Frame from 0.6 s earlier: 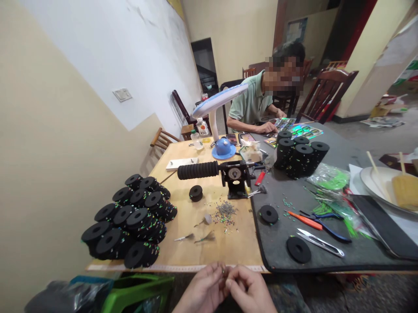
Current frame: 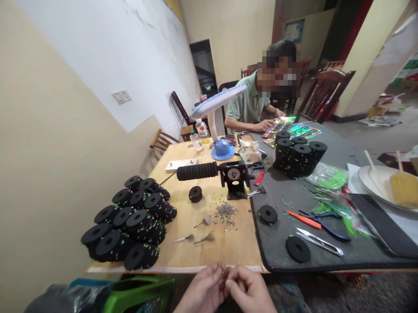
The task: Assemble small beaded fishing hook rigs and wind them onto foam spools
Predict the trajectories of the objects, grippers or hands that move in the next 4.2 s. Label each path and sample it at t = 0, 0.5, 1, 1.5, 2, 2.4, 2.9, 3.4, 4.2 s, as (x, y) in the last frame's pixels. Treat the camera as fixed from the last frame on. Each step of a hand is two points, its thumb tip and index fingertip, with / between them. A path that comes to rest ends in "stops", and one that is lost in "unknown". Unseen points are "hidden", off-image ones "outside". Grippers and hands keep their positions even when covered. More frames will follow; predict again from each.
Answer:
thin fishing line rig: (226, 275) (226, 275) (227, 274) (228, 272) (229, 271) (224, 265) (226, 252) (230, 244) (219, 271)
left hand: (223, 268)/(225, 271) (222, 269)/(225, 272) (225, 270)/(225, 274) (227, 272)/(227, 275) (228, 273)/(228, 277) (221, 254)/(222, 264) (207, 245)/(206, 248) (197, 239)/(198, 241) (213, 262)/(218, 270)
right hand: (226, 283)/(228, 291) (227, 283)/(229, 289) (226, 279)/(230, 287) (225, 277)/(232, 284) (225, 275)/(229, 282) (228, 270)/(231, 280) (246, 259)/(246, 269) (264, 246)/(262, 252) (227, 270)/(221, 251)

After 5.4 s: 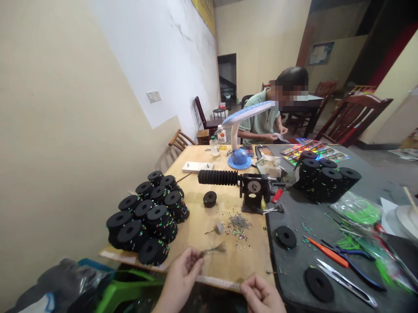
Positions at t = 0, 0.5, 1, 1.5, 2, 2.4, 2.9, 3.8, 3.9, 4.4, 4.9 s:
small tackle bundle with white stem: (198, 255) outside outside outside outside outside outside outside outside outside hidden
thin fishing line rig: hidden (240, 295) (241, 294) (242, 291) (243, 294) (243, 295) (243, 309) outside outside (241, 309) (241, 304)
left hand: (207, 260)/(202, 263) (238, 299)/(232, 301) (244, 304)/(237, 306) (244, 296)/(240, 300) (244, 295)/(240, 304) (244, 297)/(242, 304) (242, 303)/(240, 310) (241, 303)/(238, 311) (241, 303)/(238, 311) (243, 302)/(237, 312) (242, 308)/outside

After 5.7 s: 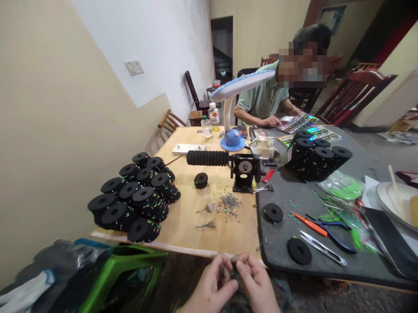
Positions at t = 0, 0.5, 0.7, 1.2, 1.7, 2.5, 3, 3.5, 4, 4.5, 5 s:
left hand: (237, 283)/(231, 277) (232, 274)/(230, 278) (231, 270)/(230, 275) (227, 254)/(227, 260) (223, 261)/(225, 264) (233, 259)/(230, 266) (227, 261)/(227, 270) (224, 258)/(227, 255) (234, 267)/(229, 271) (238, 265)/(232, 275) (233, 261)/(226, 270)
right hand: (239, 261)/(238, 271) (238, 262)/(238, 272) (234, 262)/(236, 272) (233, 273)/(239, 281) (239, 266)/(243, 277) (236, 267)/(241, 279) (229, 266)/(226, 247) (234, 256)/(240, 267) (238, 257)/(237, 266) (234, 258)/(234, 268) (237, 265)/(238, 277)

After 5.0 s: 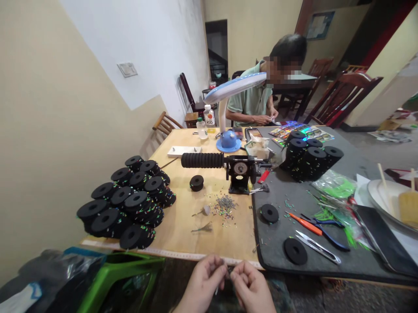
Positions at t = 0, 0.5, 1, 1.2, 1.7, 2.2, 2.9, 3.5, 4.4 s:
small tackle bundle with white stem: (217, 287) (222, 291) (219, 293) (218, 299) (218, 298) hidden hidden hidden hidden
thin fishing line rig: (230, 273) (232, 273) (230, 281) (230, 285) (229, 286) (230, 284) (230, 277) (234, 274) (227, 274)
left hand: (229, 264)/(222, 274) (233, 272)/(228, 274) (232, 272)/(225, 280) (232, 277)/(225, 285) (233, 276)/(225, 284) (233, 276)/(226, 283) (233, 280)/(227, 288) (233, 289)/(230, 284) (230, 270)/(228, 278)
right hand: (233, 269)/(235, 280) (234, 268)/(236, 281) (229, 276)/(234, 290) (228, 277)/(235, 290) (225, 282)/(234, 294) (225, 280)/(234, 291) (230, 272)/(233, 282) (238, 267)/(238, 278) (226, 276)/(229, 283)

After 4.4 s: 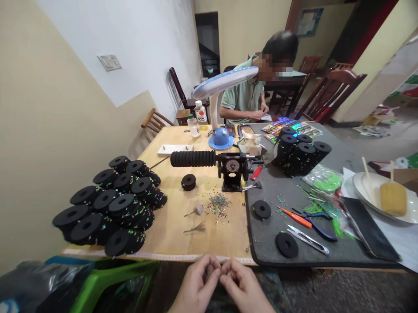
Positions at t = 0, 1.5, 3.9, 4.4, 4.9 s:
small tackle bundle with white stem: hidden (205, 281) hidden (175, 225) (175, 225)
gray tufted bundle of stoppers: (198, 210) (198, 210) (199, 206) (217, 249) (218, 259)
thin fishing line rig: (221, 273) (224, 268) hidden (229, 251) (227, 259)
left hand: (223, 269)/(222, 277) (219, 259)/(217, 266) (195, 211)/(201, 202) (220, 260)/(220, 251) (223, 267)/(220, 261)
right hand: (219, 275)/(223, 281) (225, 268)/(228, 279) unknown

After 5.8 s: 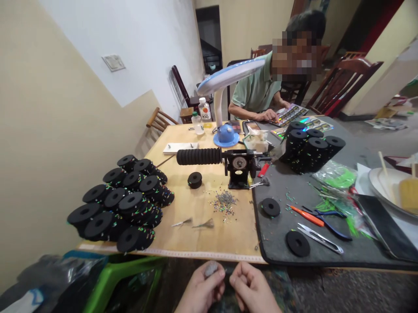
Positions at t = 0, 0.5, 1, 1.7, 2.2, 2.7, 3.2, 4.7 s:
gray tufted bundle of stoppers: (211, 270) (211, 273) (212, 275) (212, 277) (213, 276) (215, 280) (218, 282) (187, 240)
thin fishing line rig: (229, 277) (227, 281) (227, 282) (227, 281) (227, 281) (227, 275) (232, 271) (250, 241)
left hand: (224, 268)/(221, 278) (225, 270)/(221, 278) (223, 270)/(220, 277) (222, 270)/(221, 277) (224, 269)/(222, 277) (225, 274)/(224, 280) (227, 278)/(227, 283) (202, 240)/(202, 242)
right hand: (226, 272)/(234, 285) (223, 277)/(231, 288) (224, 277)/(231, 287) (225, 275)/(232, 285) (224, 277)/(231, 288) (228, 270)/(231, 282) (233, 260)/(236, 275) (254, 238)/(254, 247)

